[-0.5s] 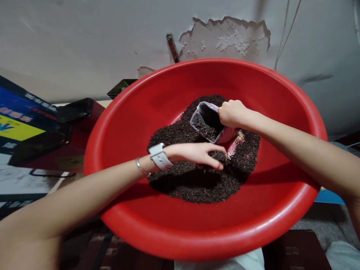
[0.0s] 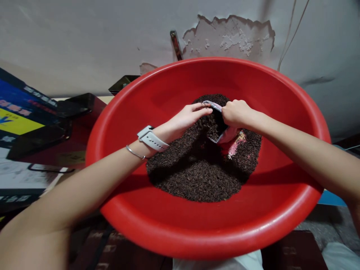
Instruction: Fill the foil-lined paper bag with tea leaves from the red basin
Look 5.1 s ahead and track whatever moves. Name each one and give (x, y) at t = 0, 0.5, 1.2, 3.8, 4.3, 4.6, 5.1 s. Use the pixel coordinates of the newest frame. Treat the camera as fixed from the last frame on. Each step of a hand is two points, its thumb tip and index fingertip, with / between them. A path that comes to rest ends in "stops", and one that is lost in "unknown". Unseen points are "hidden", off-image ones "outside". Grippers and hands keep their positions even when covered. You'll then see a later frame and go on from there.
pink foil-lined paper bag: (219, 124) (216, 118) (212, 108) (223, 133) stops
handful of dark tea leaves: hidden hidden hidden (232, 145) (224, 111) (230, 108) (231, 106)
left hand: (213, 111)/(216, 110) (204, 134)/(200, 137) (176, 86)/(188, 81) (232, 121)/(231, 132) (216, 98)/(219, 103) (195, 115)/(194, 118) (193, 136)/(194, 138)

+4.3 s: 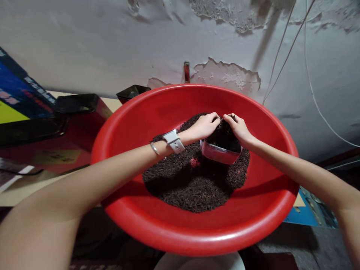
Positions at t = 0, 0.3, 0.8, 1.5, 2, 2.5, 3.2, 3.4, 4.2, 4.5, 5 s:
left hand: (219, 119)/(220, 123) (199, 129)/(196, 132) (193, 147)/(193, 149) (192, 148)/(192, 150) (192, 149)/(193, 150) (190, 145)/(191, 146) (192, 148)/(194, 147) (192, 148)/(194, 148) (193, 148)/(195, 146) (194, 148)/(195, 147) (193, 150)/(195, 150)
right hand: (224, 115)/(224, 122) (223, 119)/(222, 123) (224, 118)/(224, 121) (223, 120)/(223, 123) (224, 119)/(224, 125) (206, 150)/(203, 147) (205, 207)/(188, 179) (204, 205)/(193, 181) (219, 133)/(219, 120) (221, 132)/(222, 121) (221, 129)/(222, 123)

